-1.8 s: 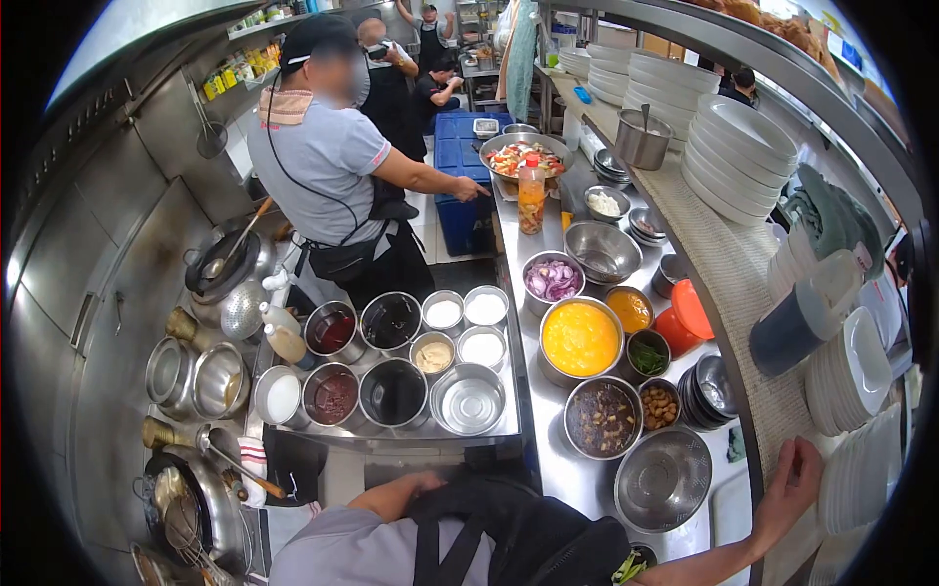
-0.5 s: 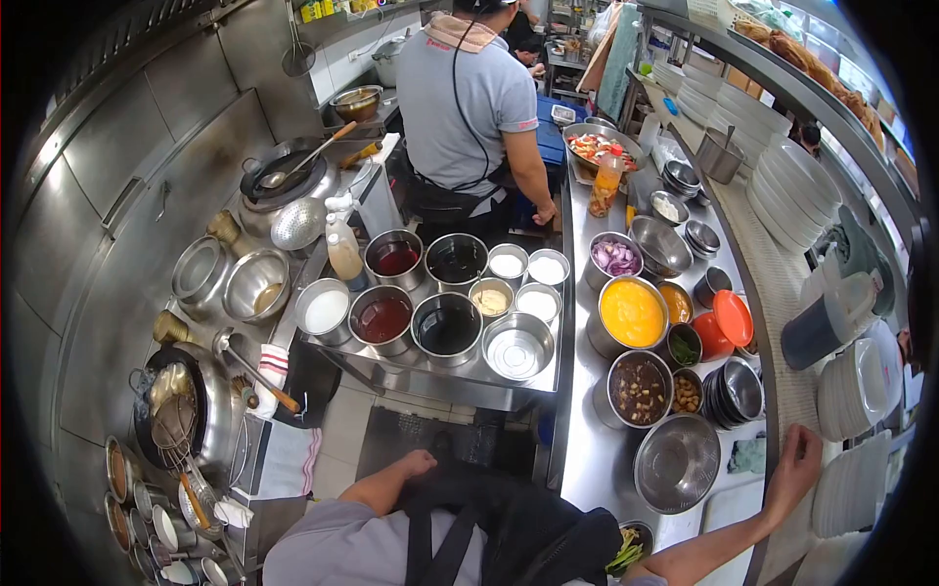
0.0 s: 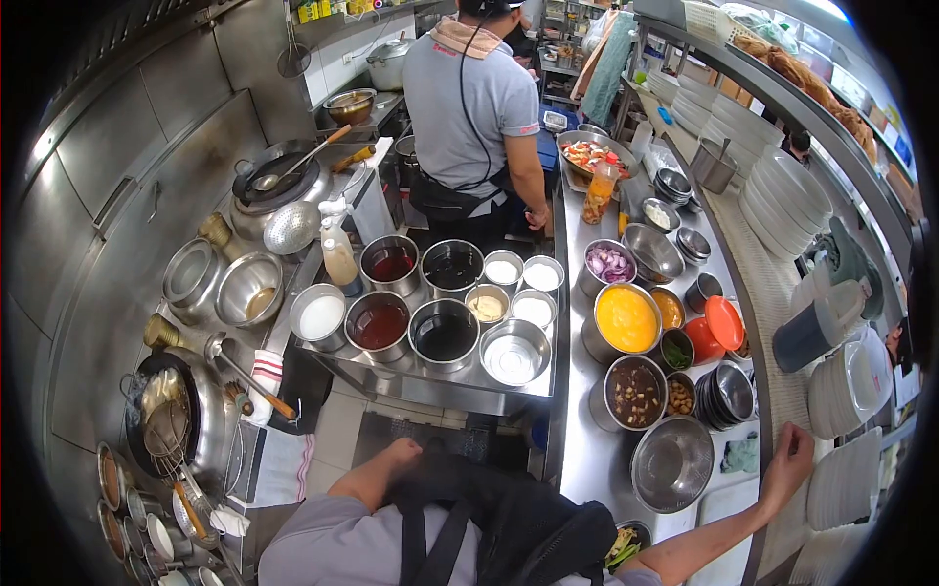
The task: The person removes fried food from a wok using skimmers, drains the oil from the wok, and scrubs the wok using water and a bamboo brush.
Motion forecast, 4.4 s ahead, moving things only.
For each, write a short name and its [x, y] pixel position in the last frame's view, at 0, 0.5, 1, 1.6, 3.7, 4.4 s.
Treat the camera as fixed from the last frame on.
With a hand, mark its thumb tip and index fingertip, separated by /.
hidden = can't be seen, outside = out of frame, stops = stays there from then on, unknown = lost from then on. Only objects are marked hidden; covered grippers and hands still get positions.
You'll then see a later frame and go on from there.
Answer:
left hand: [423, 450]/[421, 453] [450, 463]/[447, 463] [412, 458]/[413, 461] [406, 487]/[407, 493] [351, 543]/[330, 552] [219, 557]/[230, 557]
right hand: [791, 428]/[793, 430] [801, 437]/[812, 418] [643, 432]/[647, 413] [690, 304]/[691, 295] [489, 210]/[499, 192] [219, 495]/[214, 483]

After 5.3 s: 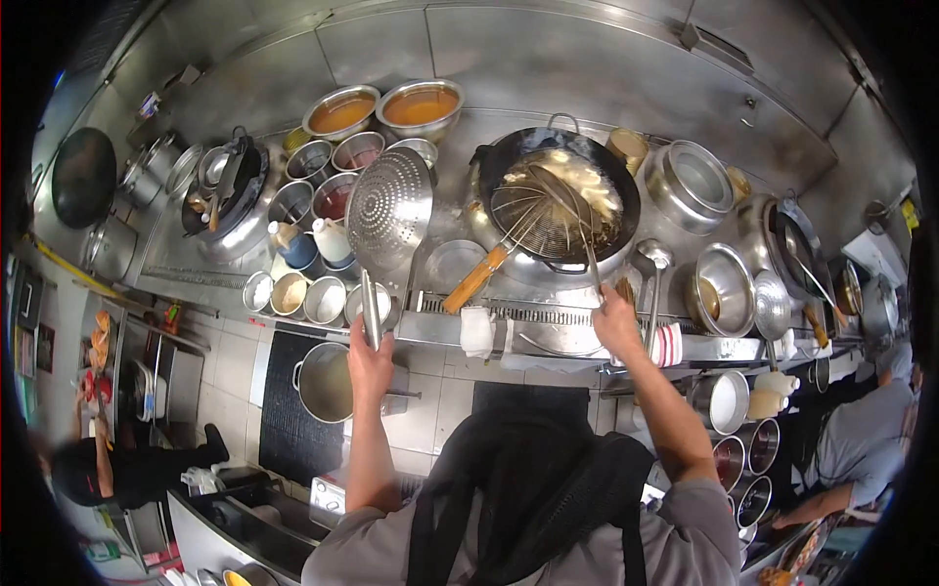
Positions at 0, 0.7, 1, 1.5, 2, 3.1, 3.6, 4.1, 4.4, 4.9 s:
perforated steel skimmer: [389, 214] [439, 182] [499, 145] [550, 142] [584, 134] [527, 157] [525, 167] [513, 166] [512, 163] [495, 164]
fine mesh skimmer with metal handle: [562, 199] [604, 173] [636, 162] [633, 187] [623, 177] [618, 207] [626, 150] [632, 186] [610, 175] [605, 168]
pale fried food slices: [575, 174] [575, 174] [575, 174] [583, 186] [577, 181] [512, 166] [510, 175] [498, 178] [495, 176] [478, 177]
left hand: [389, 338]/[363, 320] [444, 310]/[411, 291] [486, 246]/[459, 219] [527, 195]/[512, 176] [568, 200]/[550, 179] [551, 221]/[548, 229] [550, 237]/[544, 242] [542, 240]/[538, 242] [540, 239]/[535, 243] [528, 231]/[525, 236]
right hand: [598, 310]/[602, 289] [665, 276]/[659, 257] [688, 285]/[686, 263] [641, 278]/[637, 275] [640, 265]/[638, 254] [665, 339]/[655, 330] [663, 274]/[663, 255] [664, 285]/[659, 284] [631, 258]/[631, 254] [637, 253]/[636, 245]

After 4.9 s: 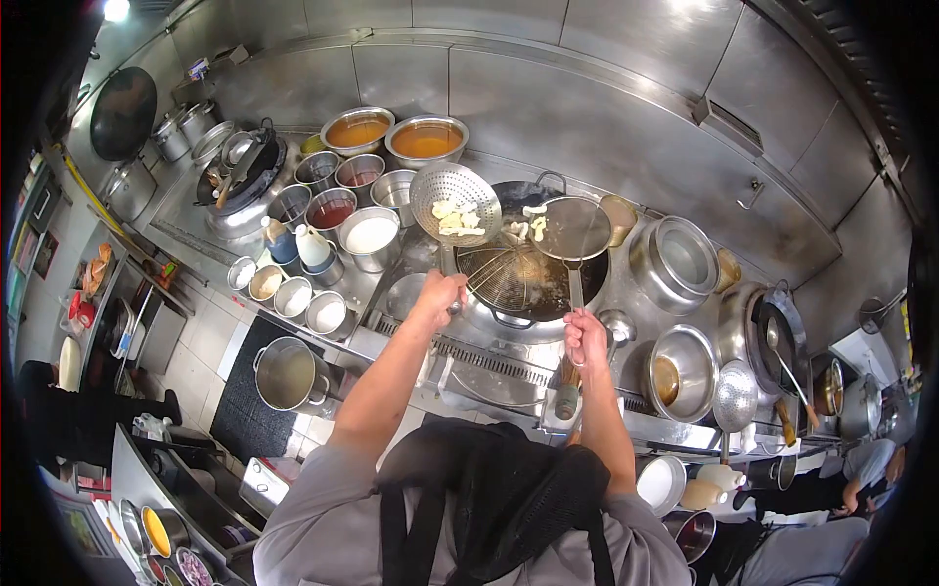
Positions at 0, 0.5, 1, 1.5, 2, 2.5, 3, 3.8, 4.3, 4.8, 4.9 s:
perforated steel skimmer: [455, 209] [496, 218] [448, 207] [459, 209] [469, 208] [464, 208] [510, 218] [479, 211] [486, 214] stops
fine mesh skimmer with metal handle: [572, 231] [597, 188] [525, 199] [579, 226] [588, 227] [576, 233] [585, 183] [585, 229] [588, 230] [588, 241] [589, 226]
pale fried food slices: [458, 218] [504, 224] [455, 214] [465, 216] [474, 215] [467, 215] [516, 226] [485, 218] [493, 221] [486, 224] [493, 226]
left hand: [465, 277]/[462, 281] [494, 275]/[489, 281] [451, 278]/[441, 277] [461, 279]/[455, 282] [468, 280]/[464, 281] [472, 278]/[464, 277] [503, 281]/[498, 285] [476, 284]/[469, 286] [480, 287]/[475, 289] [482, 288]/[476, 290] [490, 289]/[484, 291]
right hand: [576, 319]/[578, 310] [591, 312]/[585, 310] [577, 303]/[568, 296] [603, 325]/[595, 320] [611, 330]/[610, 325] [591, 322]/[592, 315] [592, 304]/[588, 298] [594, 331]/[590, 327] [605, 335]/[603, 330] [592, 334]/[595, 329] [594, 332]/[596, 326]

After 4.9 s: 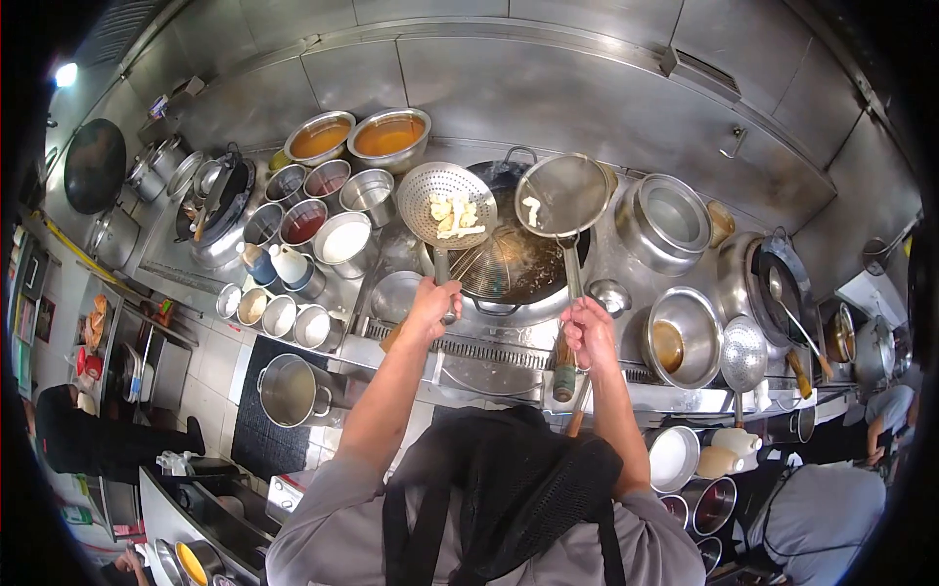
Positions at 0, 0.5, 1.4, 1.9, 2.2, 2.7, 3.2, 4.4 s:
perforated steel skimmer: [446, 209] [517, 213] [535, 213] [523, 220] [516, 244] [542, 232] [560, 227] outside
fine mesh skimmer with metal handle: [562, 198] [633, 184] [684, 334] stops
pale fried food slices: [456, 215] [528, 217] [548, 216] [543, 223] [540, 245] [550, 236] [554, 236] outside
left hand: [460, 282]/[455, 285] [506, 277]/[502, 283] [541, 286]/[537, 292] [539, 297]/[535, 305] [532, 324]/[528, 330] [537, 344]/[544, 345] [521, 366]/[518, 361] outside
right hand: [575, 313]/[577, 306] [619, 326]/[617, 323] [639, 413]/[637, 412] [593, 336]/[593, 330] [519, 301]/[512, 319] [556, 304]/[553, 311] [560, 298]/[559, 308] outside

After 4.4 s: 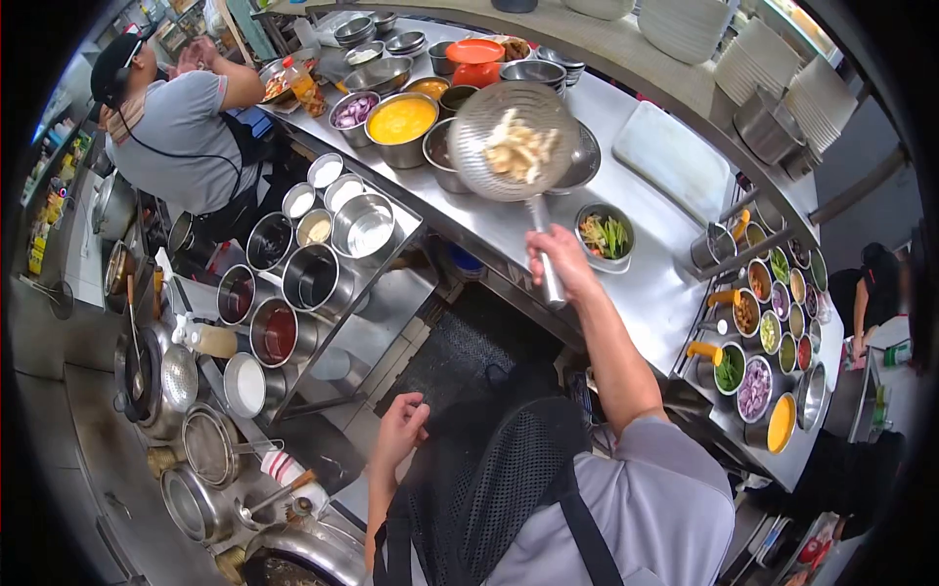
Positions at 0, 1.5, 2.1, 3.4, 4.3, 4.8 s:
perforated steel skimmer: [514, 146] [240, 581] outside outside stops
fine mesh skimmer with metal handle: [210, 445] hidden [208, 446] outside [275, 576] [276, 580]
left hand: [425, 409]/[421, 400] [335, 575]/[341, 570] outside outside stops
right hand: [528, 237]/[534, 239] [276, 518]/[264, 506] [254, 483]/[256, 477] [276, 562]/[280, 558] [284, 559]/[288, 558] [287, 567]/[291, 566]

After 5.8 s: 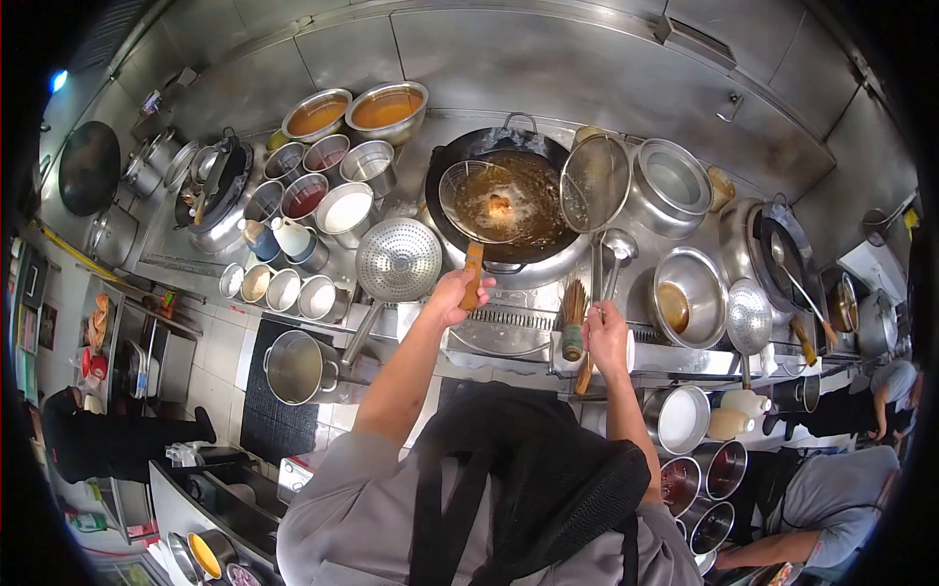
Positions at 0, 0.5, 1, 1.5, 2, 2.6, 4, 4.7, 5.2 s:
fine mesh skimmer with metal handle: [594, 185] [584, 186] [566, 177] [562, 173] [543, 173] [554, 194] [537, 194] [545, 198] [547, 200]
wire spider skimmer with wooden handle: [483, 202] [484, 205] [486, 205] [489, 204] [490, 202] [498, 185] [480, 172] [493, 172] [500, 161]
golden fried food chunk: [497, 205] [495, 208] [498, 209] [499, 210] [502, 204] [514, 205] [496, 196] [506, 193] [510, 187]
left hand: [472, 270]/[481, 272] [478, 275]/[481, 276] [481, 277]/[482, 275] [481, 275]/[482, 273] [483, 274]/[482, 270] [484, 271]/[480, 266] [457, 274]/[451, 248] [467, 275]/[462, 248] [470, 270]/[463, 244]
right hand: [593, 309]/[589, 308] [590, 319]/[587, 318] [585, 315]/[584, 319] [581, 310]/[581, 313] [569, 309]/[569, 312] [570, 304]/[569, 309] [552, 290]/[547, 298] stops

